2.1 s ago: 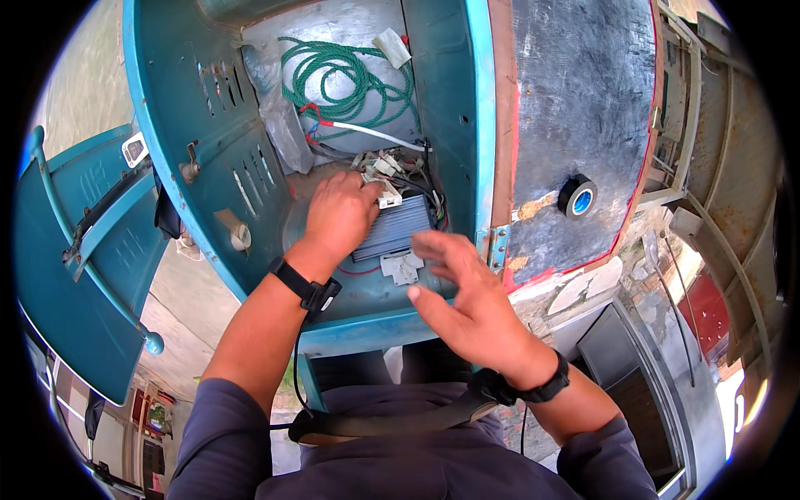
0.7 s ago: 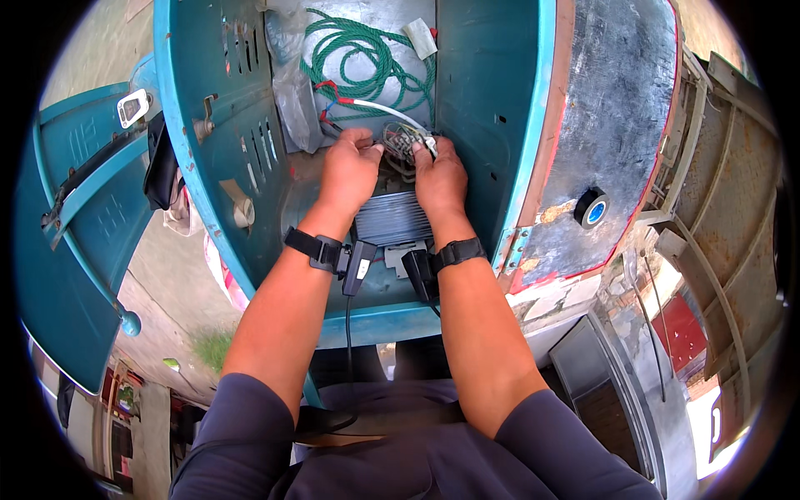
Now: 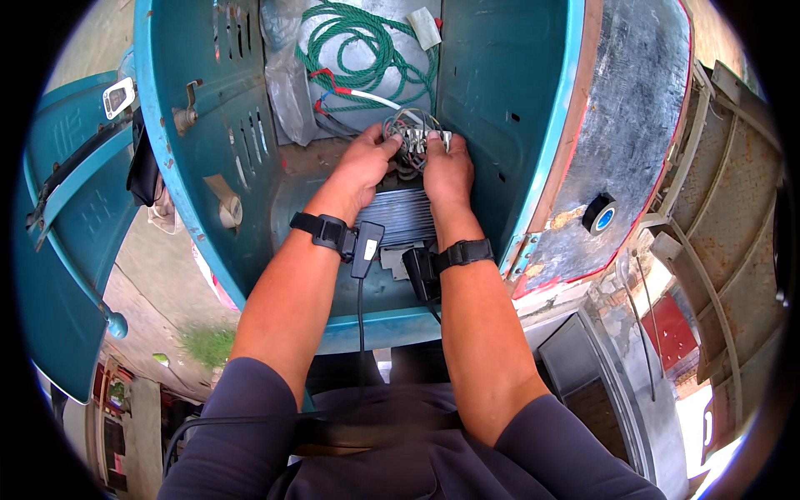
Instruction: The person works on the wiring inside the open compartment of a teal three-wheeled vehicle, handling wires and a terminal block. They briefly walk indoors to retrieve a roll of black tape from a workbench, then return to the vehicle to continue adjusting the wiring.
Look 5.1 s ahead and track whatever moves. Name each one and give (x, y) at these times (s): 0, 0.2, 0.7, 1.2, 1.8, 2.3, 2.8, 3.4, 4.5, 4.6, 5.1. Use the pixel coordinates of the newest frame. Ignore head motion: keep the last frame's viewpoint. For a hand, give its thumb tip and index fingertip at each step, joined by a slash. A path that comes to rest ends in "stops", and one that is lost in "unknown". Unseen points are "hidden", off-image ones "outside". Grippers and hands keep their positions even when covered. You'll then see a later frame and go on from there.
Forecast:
white terminal block with wires: (420, 141) (421, 142) (424, 142) (424, 142) (425, 143) (426, 142) (427, 130) (430, 135) (406, 148) (402, 153) (403, 155)
left hand: (401, 137)/(402, 130) (398, 134)/(401, 130) (398, 132)/(404, 129) (396, 132)/(400, 132) (397, 132)/(402, 135) (393, 160)/(374, 131) unknown
right hand: (434, 132)/(441, 141) (434, 134)/(441, 142) (437, 133)/(441, 143) (450, 140)/(441, 139) (455, 142)/(438, 139) (466, 138)/(453, 135) (458, 124)/(447, 121) (464, 131)/(451, 127) (419, 143)/(426, 135) (418, 142)/(424, 130) (591, 236)/(580, 198)

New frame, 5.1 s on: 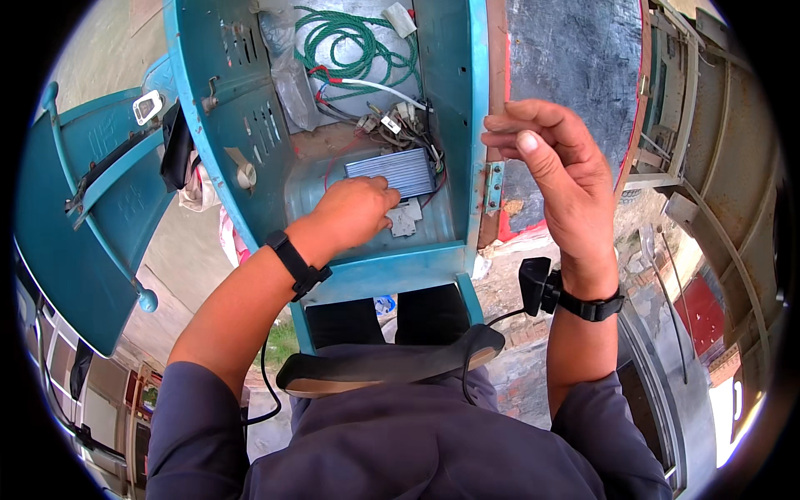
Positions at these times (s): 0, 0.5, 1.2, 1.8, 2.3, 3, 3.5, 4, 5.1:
white terminal block with wires: (391, 124) (391, 124) (391, 124) (391, 124) (397, 124) (403, 121) (401, 114) (405, 109) (409, 111)
left hand: (384, 224)/(383, 208) (396, 237)/(396, 226) (399, 232)/(393, 222) (248, 126)/(240, 107) (253, 125)/(239, 103) (253, 124)/(241, 102) (252, 123)/(241, 100) (244, 127)/(230, 106) unknown
right hand: (522, 137)/(509, 110) (582, 214)/(583, 183) (583, 209)/(583, 177) (381, 49)/(375, 35) (401, 131)/(410, 121) (408, 128)/(412, 119) (421, 115)/(422, 110) (422, 110)/(424, 106) (425, 107)/(427, 107)

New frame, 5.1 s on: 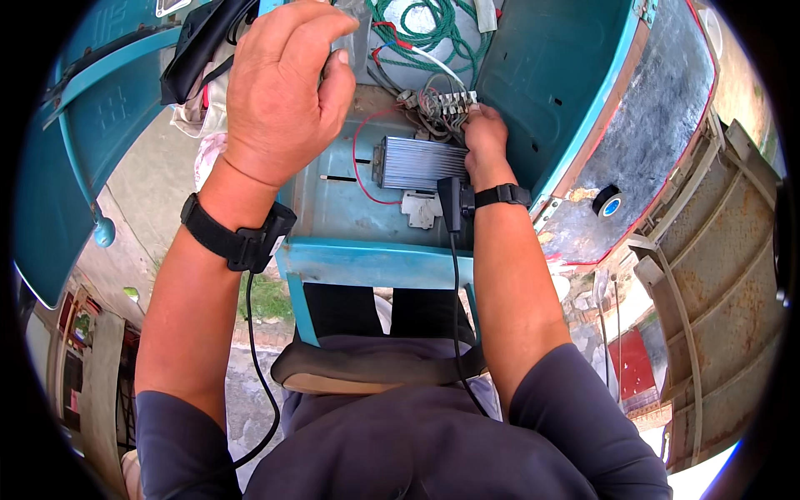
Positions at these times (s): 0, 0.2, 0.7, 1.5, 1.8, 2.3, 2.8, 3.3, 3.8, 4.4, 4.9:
right hand: (471, 104)/(470, 104) (467, 106)/(465, 105) (470, 105)/(468, 105) (471, 105)/(471, 105) (471, 105)/(468, 105) (471, 106)/(470, 106) (475, 109)/(471, 106) (478, 111)/(474, 107) (485, 111)/(483, 103) stops

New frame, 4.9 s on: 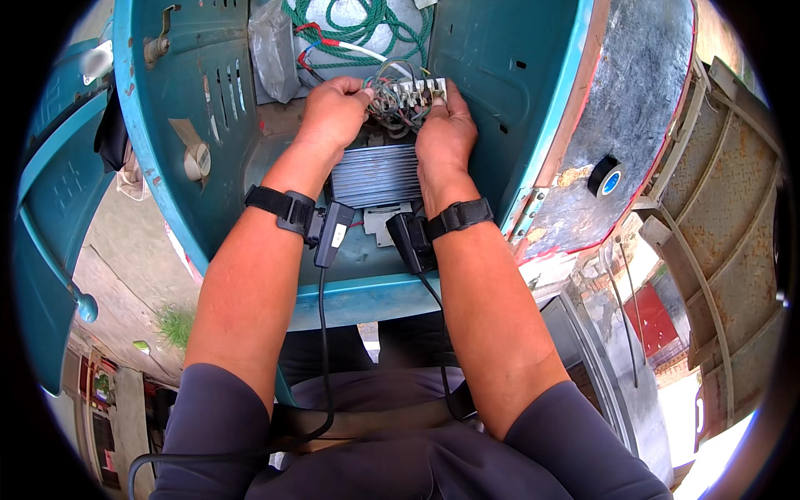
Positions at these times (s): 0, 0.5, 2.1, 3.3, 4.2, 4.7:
left hand: (372, 91)/(374, 92) (372, 92)/(374, 92) (373, 93)/(373, 92) (385, 110)/(377, 92) (371, 109)/(373, 100) (375, 113)/(376, 106)

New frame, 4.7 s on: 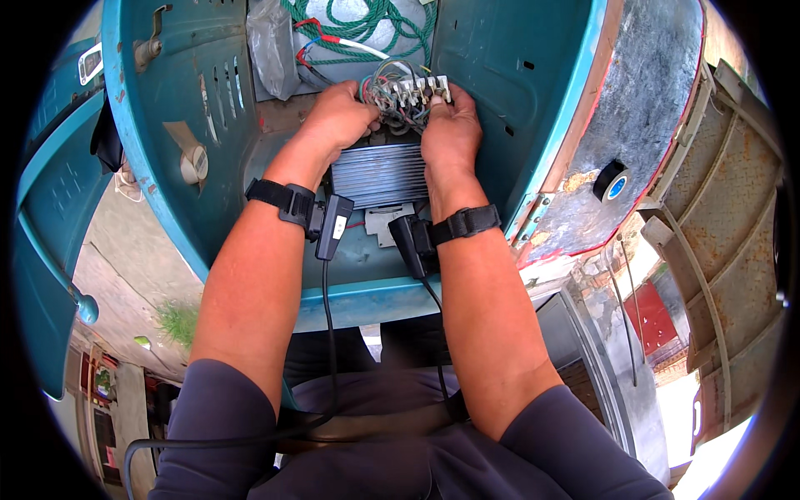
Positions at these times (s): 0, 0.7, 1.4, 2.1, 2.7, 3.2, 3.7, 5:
right hand: (434, 97)/(440, 86) (432, 96)/(439, 87) (429, 102)/(445, 85) (426, 106)/(459, 85) (426, 108)/(458, 87) (436, 107)/(452, 84) (444, 103)/(448, 83) (447, 105)/(436, 84)

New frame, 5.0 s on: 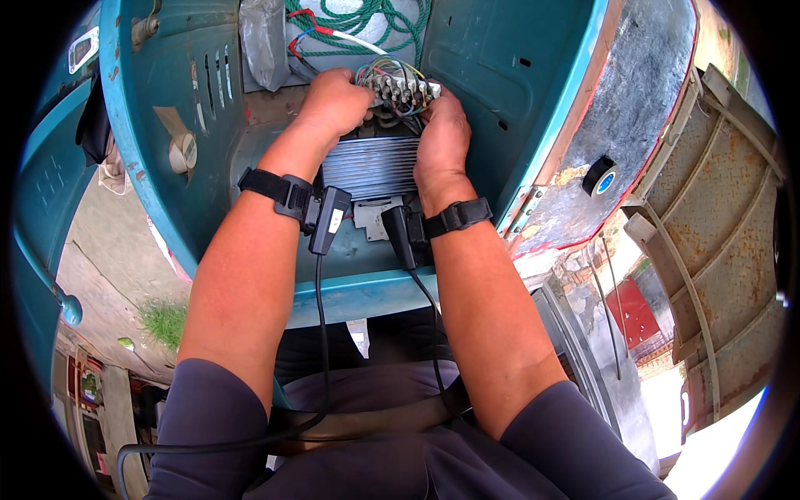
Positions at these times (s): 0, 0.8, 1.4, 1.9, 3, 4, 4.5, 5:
left hand: (367, 94)/(366, 92) (367, 90)/(369, 86) (370, 86)/(369, 86) (373, 85)/(371, 86) (369, 87)/(372, 83) (319, 48)/(308, 22) (168, 118)/(118, 60) (178, 104)/(112, 67)
right hand: (437, 100)/(427, 79) (442, 87)/(425, 83) (443, 88)/(425, 83) (441, 87)/(425, 83) (438, 88)/(426, 83) (422, 85)/(420, 85) (405, 86)/(412, 83) (551, 33)/(528, 15)

